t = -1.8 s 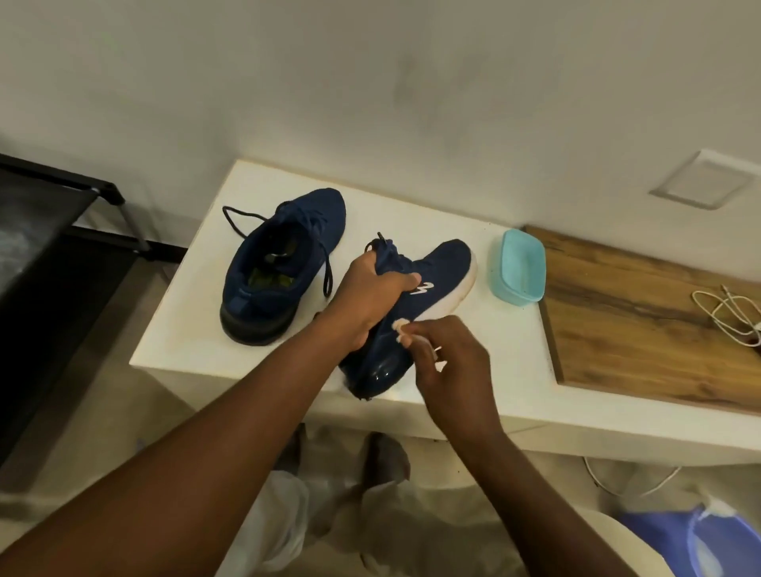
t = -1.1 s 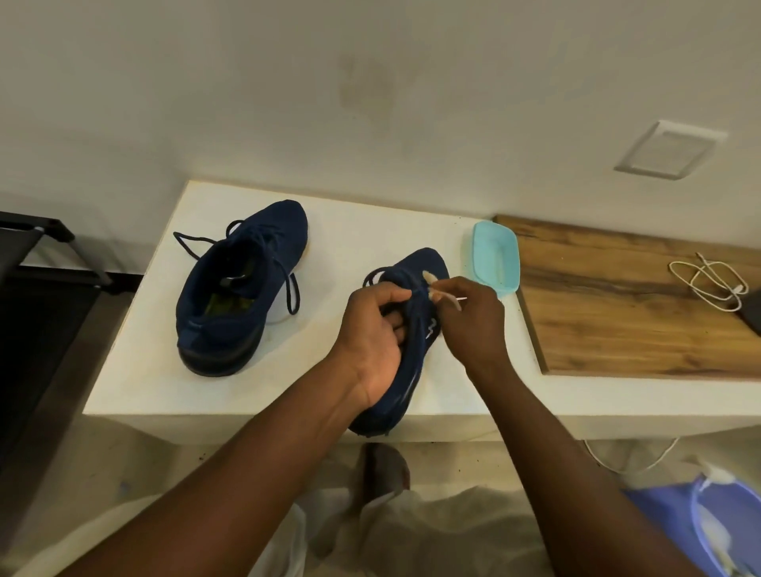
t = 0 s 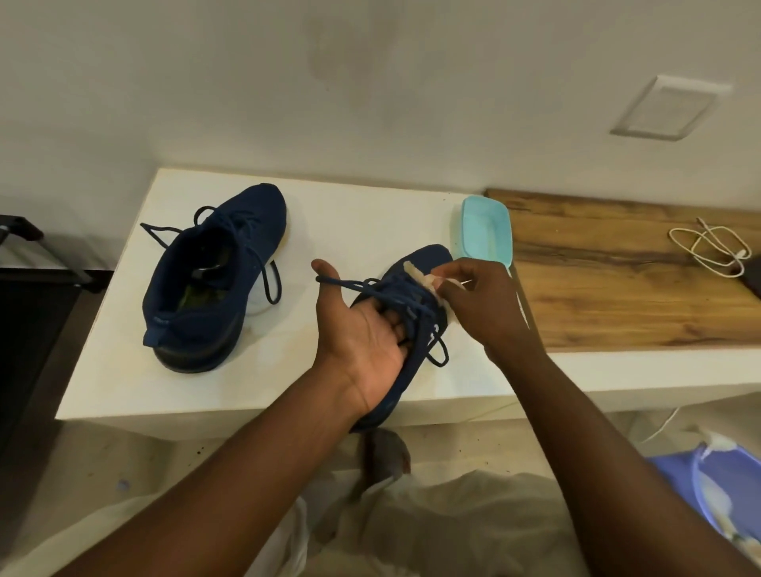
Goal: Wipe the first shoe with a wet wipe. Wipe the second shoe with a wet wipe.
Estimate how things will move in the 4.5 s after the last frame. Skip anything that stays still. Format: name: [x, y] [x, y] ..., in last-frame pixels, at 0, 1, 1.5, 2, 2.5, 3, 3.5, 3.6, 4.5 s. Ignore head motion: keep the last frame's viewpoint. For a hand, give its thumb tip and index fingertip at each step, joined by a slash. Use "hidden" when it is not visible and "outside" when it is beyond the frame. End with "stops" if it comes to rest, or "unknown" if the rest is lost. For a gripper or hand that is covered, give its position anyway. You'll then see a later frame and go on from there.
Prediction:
navy blue sneaker: [410, 324] [407, 322] [411, 324] [428, 295] [419, 282] stops
navy blue sneaker: [214, 277] [214, 277] [214, 277] [214, 277] [214, 277] [222, 275] [231, 274] [231, 274] [305, 321]
crumpled wet wipe: [423, 280] [426, 286] [427, 309] [458, 259] [480, 234] [284, 265] [351, 254] [344, 260] [351, 270]
left hand: [323, 257]/[405, 275] [326, 257]/[413, 276] [334, 252]/[415, 276] [341, 218]/[408, 234] [368, 266]/[389, 255] [210, 222]/[209, 236] [272, 217]/[264, 235] [266, 217]/[262, 237] [336, 293]/[316, 290]
right hand: [435, 277]/[430, 275] [427, 285]/[420, 284] [419, 299]/[412, 295] [467, 270]/[458, 250] [490, 229]/[478, 220] [289, 261]/[289, 267] [360, 238]/[356, 263] [349, 245]/[344, 252] [335, 308]/[325, 302]

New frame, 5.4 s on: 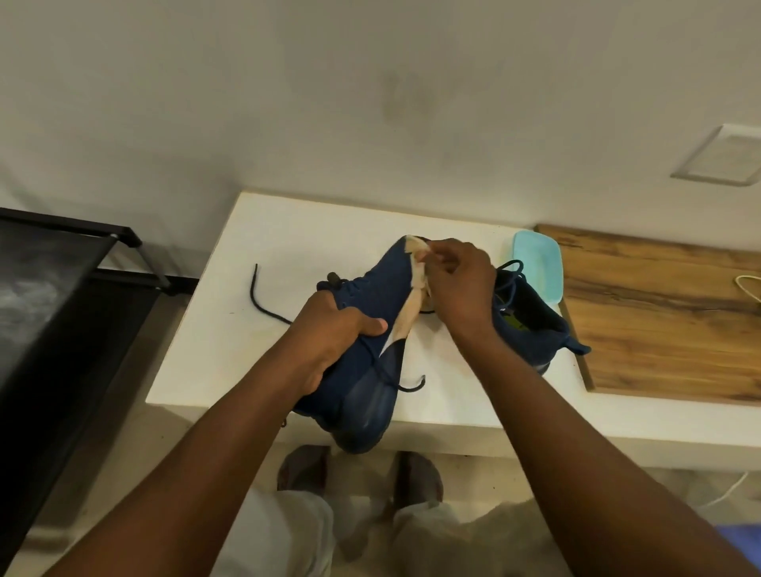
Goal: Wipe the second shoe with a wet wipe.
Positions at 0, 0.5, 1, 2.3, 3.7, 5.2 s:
navy blue sneaker: [363, 345] [347, 354] [314, 327] [289, 292] [294, 272] [320, 307]
crumpled wet wipe: [413, 283] [351, 289] [329, 354] [307, 308] [314, 354] [355, 300]
left hand: [388, 324]/[373, 309] [355, 326]/[353, 320] [324, 306]/[311, 299] [279, 271]/[272, 266] [284, 257]/[282, 256] [310, 255]/[330, 284]
right hand: [428, 254]/[423, 247] [368, 288]/[356, 285] [332, 341]/[325, 341] [322, 309]/[311, 308] [328, 349]/[317, 342] [353, 299]/[349, 294]

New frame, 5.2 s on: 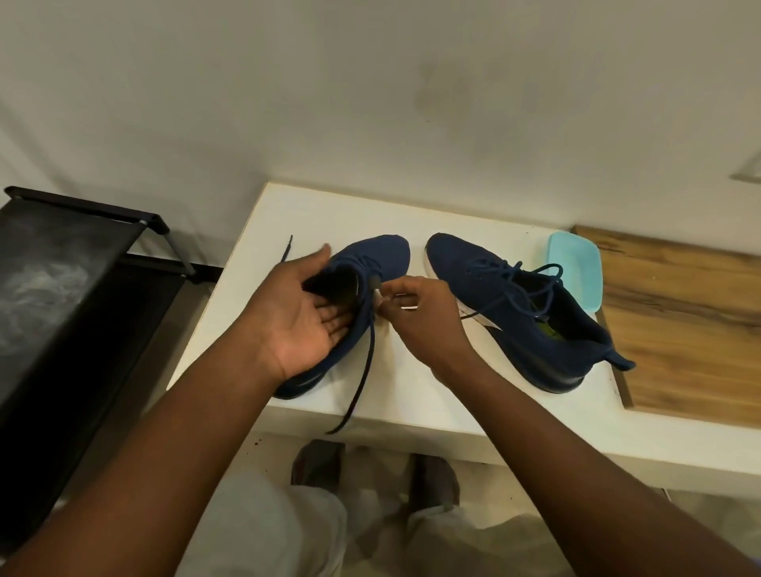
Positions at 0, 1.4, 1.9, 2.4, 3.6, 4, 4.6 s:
navy blue sneaker: [345, 303] hidden [334, 354] [333, 352] [341, 354] [343, 345] [353, 349]
crumpled wet wipe: [380, 297] [368, 268] [354, 283] [339, 287] [360, 278] [349, 288] [400, 253]
right hand: [379, 296]/[374, 291] [386, 274]/[366, 257] [381, 296]/[367, 293] [354, 299]/[348, 307] [392, 278]/[365, 265] [374, 326]/[348, 307] [431, 266]/[407, 246]

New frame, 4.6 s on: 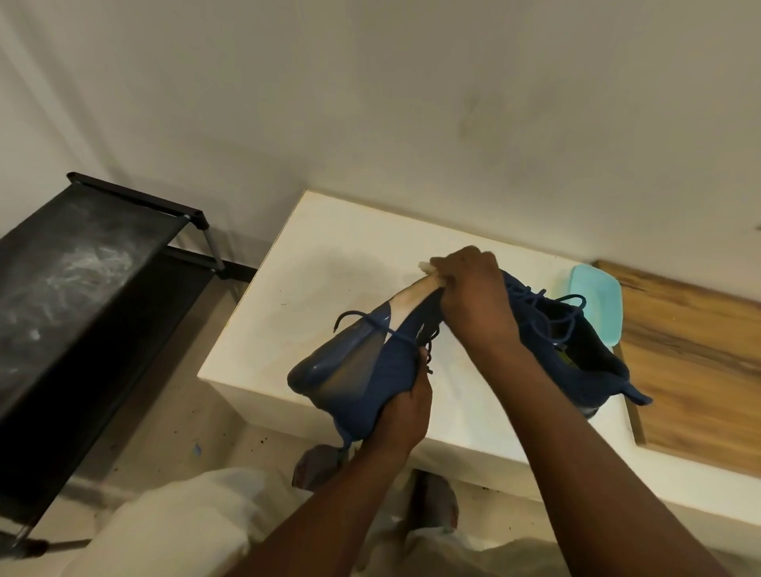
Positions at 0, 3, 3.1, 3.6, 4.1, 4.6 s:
navy blue sneaker: [373, 357] [341, 276] [361, 285] [374, 313] [376, 363] [390, 352]
crumpled wet wipe: [429, 269] [427, 273] [444, 277] [409, 267] [432, 292] [402, 282]
left hand: [411, 423]/[407, 383] [393, 336]/[379, 328] [374, 345]/[371, 338] [396, 329]/[376, 291] [406, 321]/[396, 275] [376, 217]/[392, 255]
right hand: [458, 284]/[436, 263] [426, 289]/[412, 260] [448, 284]/[433, 263] [427, 295]/[418, 278] [428, 303]/[426, 278] [420, 313]/[417, 293]

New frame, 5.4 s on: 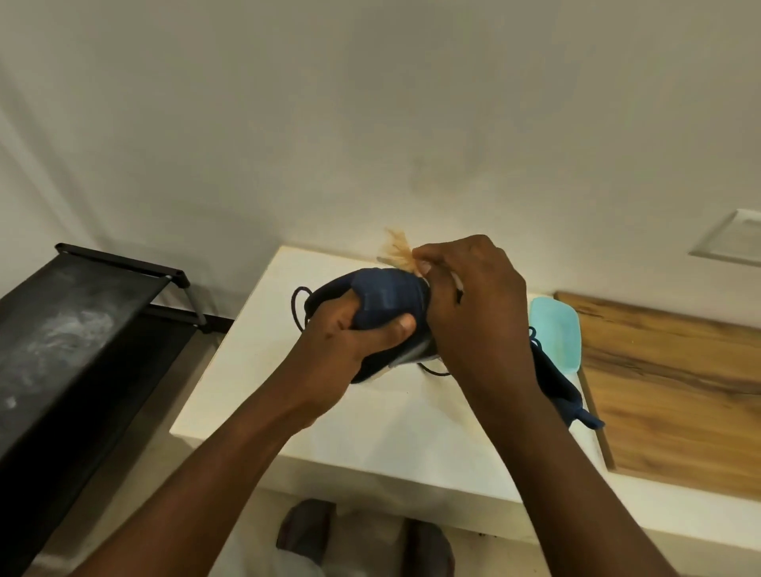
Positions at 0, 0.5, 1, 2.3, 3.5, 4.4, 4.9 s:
navy blue sneaker: [378, 314] [377, 327] [354, 293] [365, 363] [321, 374] [333, 370] [340, 369]
crumpled wet wipe: [402, 252] [421, 271] [382, 329] [387, 369] [323, 379] [350, 348] [373, 285]
left hand: [410, 319]/[405, 299] [400, 322]/[394, 310] [344, 262]/[345, 253] [351, 395]/[339, 377] [331, 339]/[323, 344] [349, 325]/[329, 328] [354, 344]/[338, 335]
right hand: [441, 271]/[419, 260] [442, 272]/[426, 262] [397, 347]/[394, 336] [391, 365]/[378, 354] [335, 388]/[327, 389] [363, 353]/[353, 348] [388, 298]/[373, 291]

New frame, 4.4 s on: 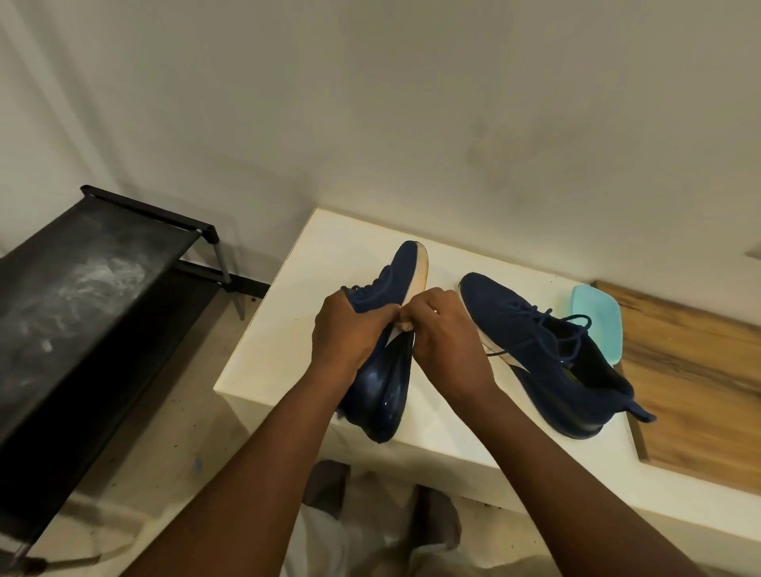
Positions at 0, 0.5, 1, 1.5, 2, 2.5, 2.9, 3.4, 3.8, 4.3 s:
navy blue sneaker: [383, 343] [391, 342] [396, 343] [392, 341] [391, 341] [393, 341] [394, 340] [398, 339] [393, 338] [401, 339]
crumpled wet wipe: [402, 321] [427, 259] [431, 249] [422, 274] [417, 312] [421, 293] [429, 241] [428, 253] [424, 245] [421, 236]
left hand: [406, 298]/[378, 299] [409, 319]/[388, 307] [418, 318]/[391, 301] [420, 316]/[389, 298] [418, 314]/[384, 298] [419, 315]/[387, 299] [422, 315]/[390, 298] [423, 316]/[391, 299] [414, 315]/[384, 299] [420, 310]/[387, 297]
right hand: [414, 328]/[406, 322] [442, 274]/[426, 265] [439, 246]/[426, 248] [435, 272]/[422, 270] [433, 315]/[421, 308] [439, 296]/[423, 291] [442, 245]/[427, 242] [435, 253]/[427, 258] [433, 240]/[431, 250] [433, 235]/[431, 242]

